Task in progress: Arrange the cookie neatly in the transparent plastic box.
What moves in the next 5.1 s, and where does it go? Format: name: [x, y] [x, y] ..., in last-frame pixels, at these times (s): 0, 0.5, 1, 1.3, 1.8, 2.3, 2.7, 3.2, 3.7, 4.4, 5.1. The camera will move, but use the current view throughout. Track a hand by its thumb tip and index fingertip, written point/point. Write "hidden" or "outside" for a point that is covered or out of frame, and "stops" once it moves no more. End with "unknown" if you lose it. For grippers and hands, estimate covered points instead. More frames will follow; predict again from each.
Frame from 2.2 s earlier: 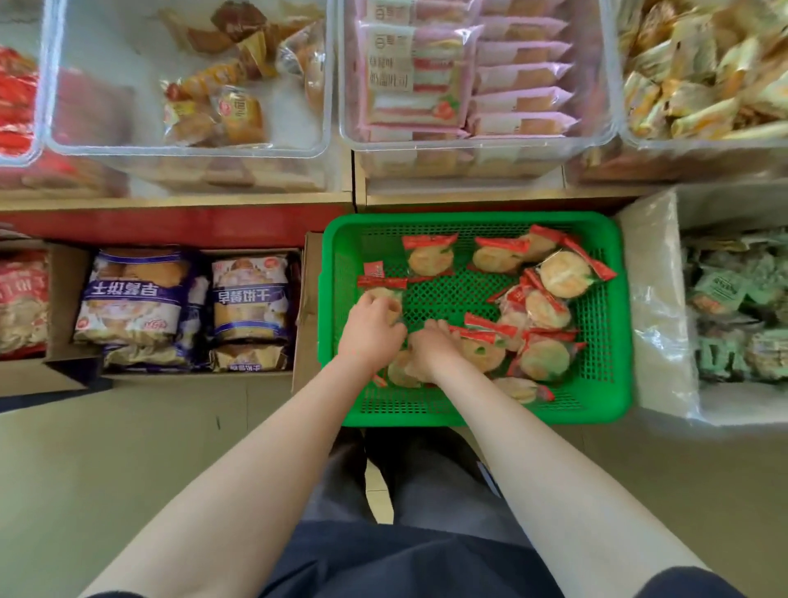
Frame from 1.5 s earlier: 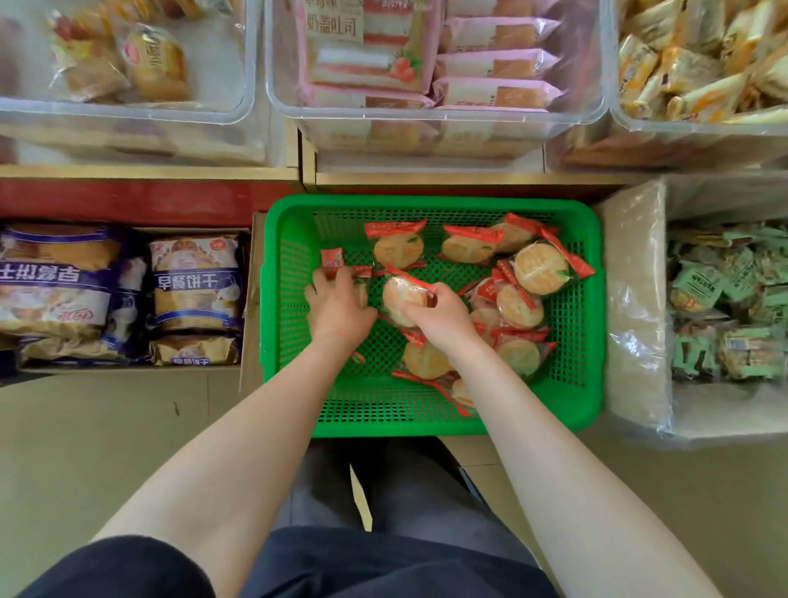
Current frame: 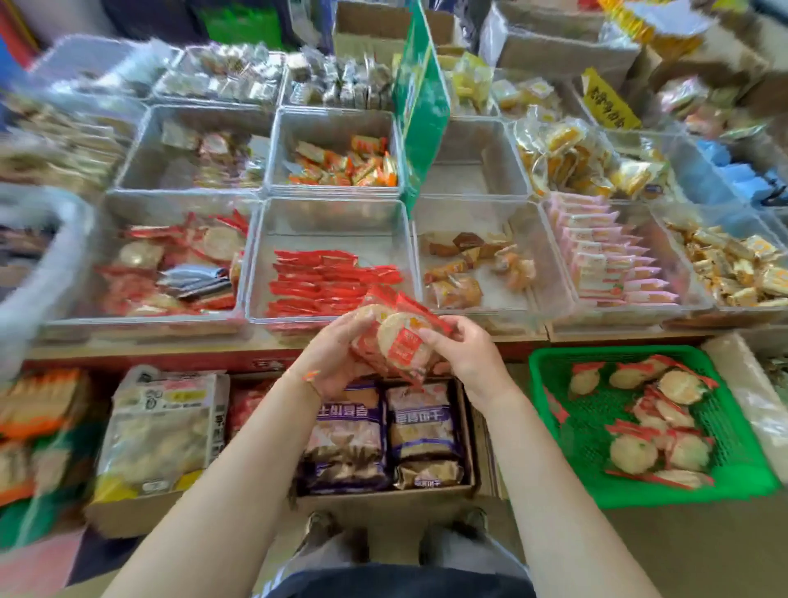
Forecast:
round cookie in red-edged wrapper: [376, 335] [339, 297] [331, 232] [337, 226] [342, 261] [339, 263] [358, 256] [358, 256] hidden hidden hidden
round cookie in red-edged wrapper: [404, 340] [376, 301] [370, 247] [374, 262] [369, 254] [368, 262] [386, 259] [386, 259] hidden hidden hidden
round cookie in red-edged wrapper: [633, 453] [633, 453] [633, 453] [633, 453] [633, 453] [633, 453] [633, 453] [633, 453] [627, 453] [620, 418] [616, 374]
round cookie in red-edged wrapper: hidden hidden hidden hidden hidden hidden hidden hidden hidden [632, 400] [653, 405]
left hand: [379, 316]/[391, 316] [340, 289]/[337, 290] [330, 240]/[322, 234] [327, 232]/[327, 224] [342, 245]/[340, 248] [337, 247]/[333, 264] [369, 238]/[371, 243] [528, 347]/[527, 353] [594, 437]/[591, 443] [651, 447]/[608, 389] [631, 378]/[630, 385]
right hand: [419, 330]/[428, 324] [387, 287]/[396, 286] [389, 241]/[374, 237] [381, 253]/[377, 252] [378, 245]/[368, 244] [375, 260]/[369, 257] [400, 266]/[396, 264] [545, 364]/[539, 369] [647, 444]/[624, 415] [631, 412]/[632, 415] [672, 405]/[649, 390]

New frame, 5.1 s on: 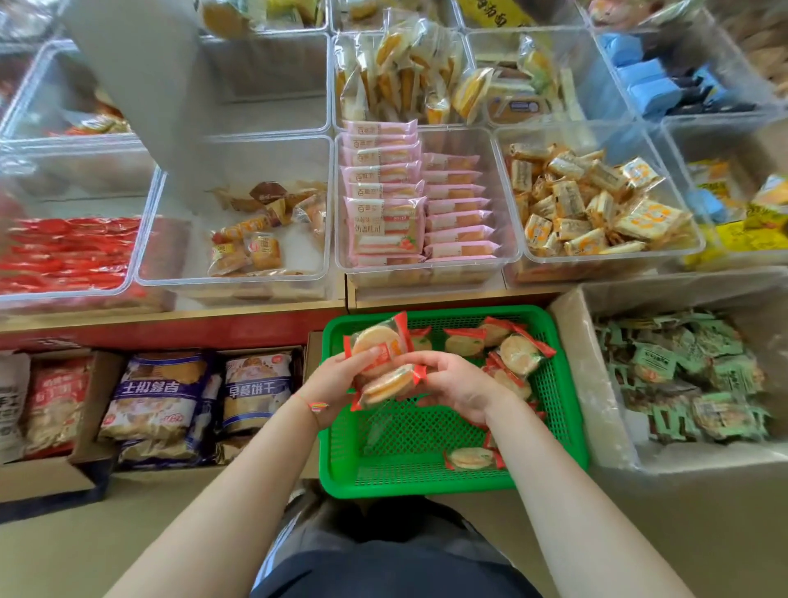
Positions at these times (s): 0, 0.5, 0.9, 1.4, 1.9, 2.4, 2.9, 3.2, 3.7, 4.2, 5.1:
round cookie in red-edged wrapper: [376, 346] [335, 345] [338, 349] [342, 364] [118, 343] outside outside outside outside outside outside
round cookie in red-edged wrapper: [389, 386] [390, 340] [419, 329] [379, 344] [211, 332] outside outside [32, 189] [47, 212] stops
left hand: [378, 353]/[387, 360] [344, 343]/[348, 341] [328, 332]/[340, 338] [363, 328]/[379, 345] [189, 309]/[220, 317] outside outside outside outside outside/[8, 174] [6, 190]/[11, 171]
right hand: [413, 385]/[393, 367] [401, 348]/[400, 344] [430, 332]/[433, 331] [386, 331]/[391, 328] [217, 309]/[224, 312] outside [8, 210]/[12, 200] [58, 197]/[56, 183] [59, 219]/[67, 210] [57, 193]/[54, 181] [52, 192]/[68, 198]

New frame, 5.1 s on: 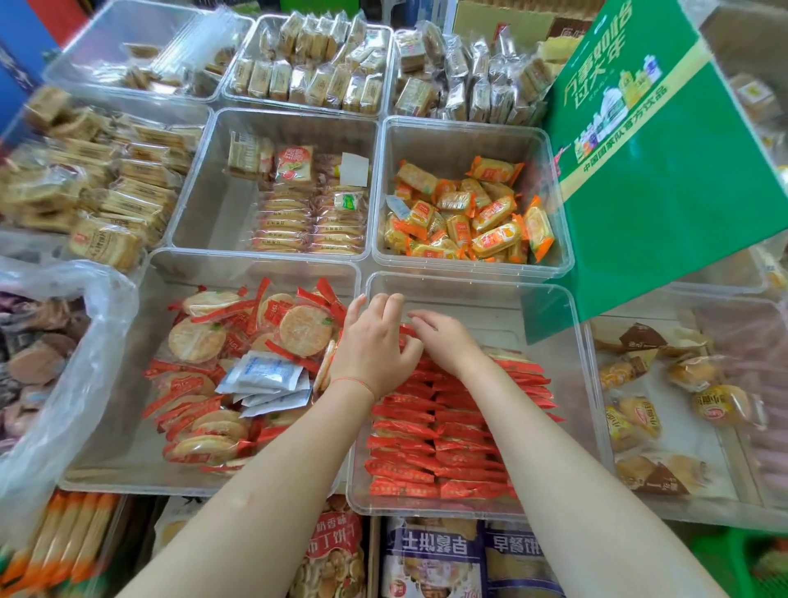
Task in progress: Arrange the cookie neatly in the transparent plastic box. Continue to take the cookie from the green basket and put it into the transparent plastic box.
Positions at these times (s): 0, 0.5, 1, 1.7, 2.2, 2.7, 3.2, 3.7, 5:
round cookie in red-edged wrapper: [404, 330] [418, 347] [526, 426] hidden hidden hidden hidden hidden hidden
round cookie in red-edged wrapper: outside outside outside outside outside outside outside outside [441, 359]
round cookie in red-edged wrapper: hidden hidden hidden outside outside outside outside outside [540, 366]
left hand: [408, 333]/[400, 301] [413, 353]/[399, 326] [786, 580]/[767, 588] outside outside outside outside outside [428, 364]/[417, 357]
right hand: [413, 319]/[405, 315] [497, 391]/[490, 365] outside outside outside outside outside outside [551, 380]/[548, 361]

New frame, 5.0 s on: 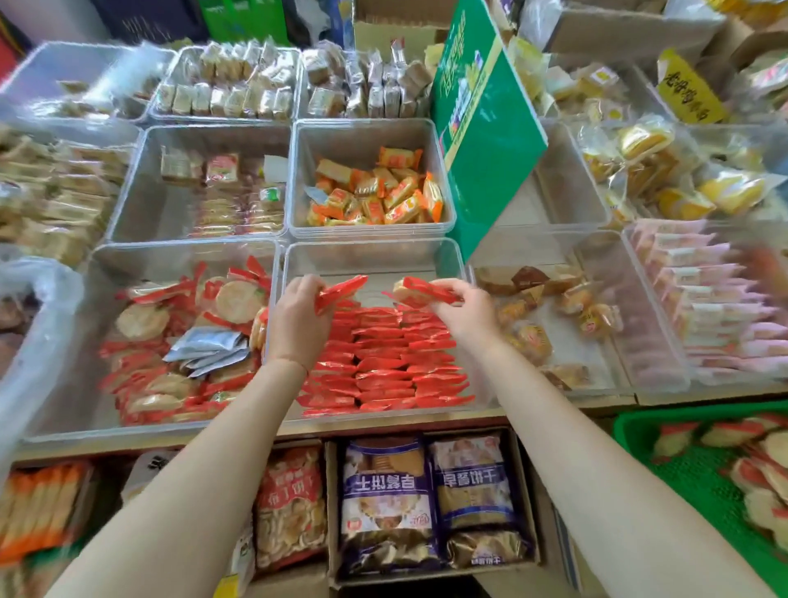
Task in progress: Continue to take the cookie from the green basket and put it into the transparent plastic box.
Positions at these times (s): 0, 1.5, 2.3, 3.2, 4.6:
round cookie in red-edged wrapper: [339, 293] [313, 285] [310, 289] [323, 290] hidden
round cookie in red-edged wrapper: [422, 292] [371, 288] [349, 290] [373, 292] hidden
left hand: [332, 302]/[322, 297] [325, 309]/[320, 284] [324, 308]/[317, 272] [318, 302]/[314, 275] [755, 528]/[750, 532]
right hand: [431, 302]/[426, 287] [388, 292]/[375, 285] [330, 282]/[337, 278] [378, 316]/[372, 293] outside/[774, 507]

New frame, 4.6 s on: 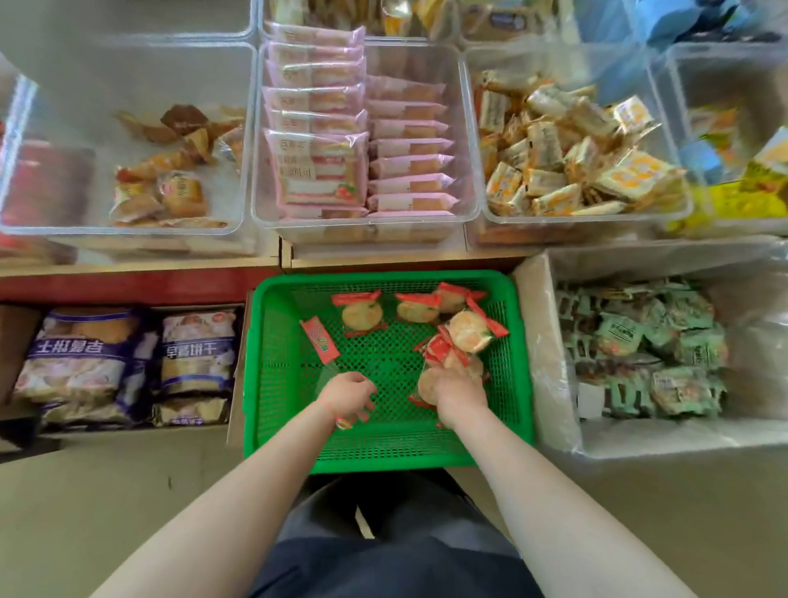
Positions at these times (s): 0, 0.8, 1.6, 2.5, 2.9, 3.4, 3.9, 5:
round cookie in red-edged wrapper: [433, 385] [374, 388] [331, 350] outside outside outside outside outside
round cookie in red-edged wrapper: [465, 366] [459, 367] [392, 331] outside outside outside outside outside
left hand: [371, 390]/[371, 394] [388, 363]/[392, 375] [337, 315]/[356, 333] outside outside outside outside outside/[3, 118]
right hand: [451, 395]/[441, 377] [451, 388]/[448, 350] [412, 315]/[370, 330] outside outside outside outside outside

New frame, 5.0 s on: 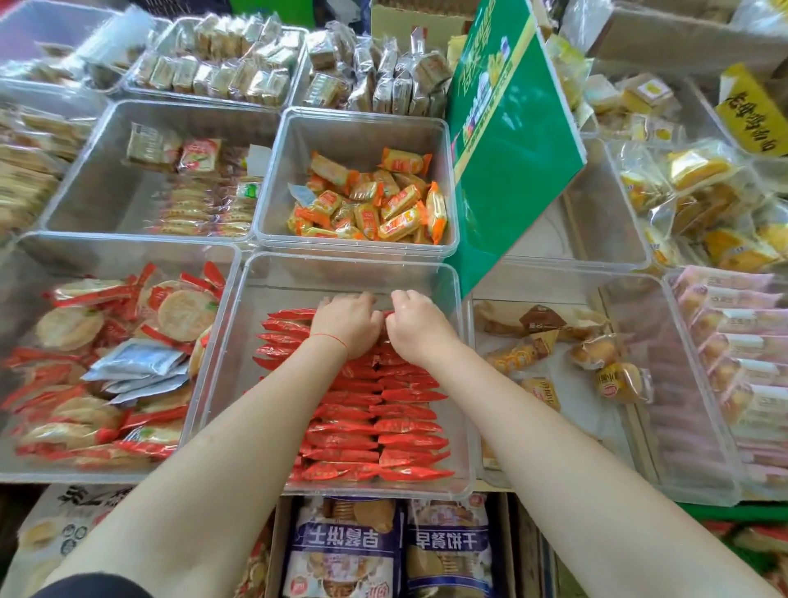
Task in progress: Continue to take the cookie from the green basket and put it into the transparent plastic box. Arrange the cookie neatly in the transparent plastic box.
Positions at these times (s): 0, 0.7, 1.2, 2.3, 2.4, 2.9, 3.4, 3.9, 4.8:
round cookie in red-edged wrapper: [367, 316] [361, 322] [380, 349] hidden hidden hidden hidden hidden hidden
round cookie in red-edged wrapper: [400, 319] [400, 326] [437, 351] hidden hidden hidden hidden hidden hidden
round cookie in red-edged wrapper: outside outside outside outside outside outside outside outside [275, 537]
round cookie in red-edged wrapper: outside outside outside outside outside outside outside outside [325, 503]
left hand: [375, 307]/[369, 306] [370, 306]/[368, 308] [577, 457]/[575, 464] outside outside outside outside outside [289, 474]/[329, 489]
right hand: [394, 312]/[394, 310] [396, 302]/[401, 305] [600, 478]/[585, 482] outside outside outside outside outside [355, 484]/[336, 496]

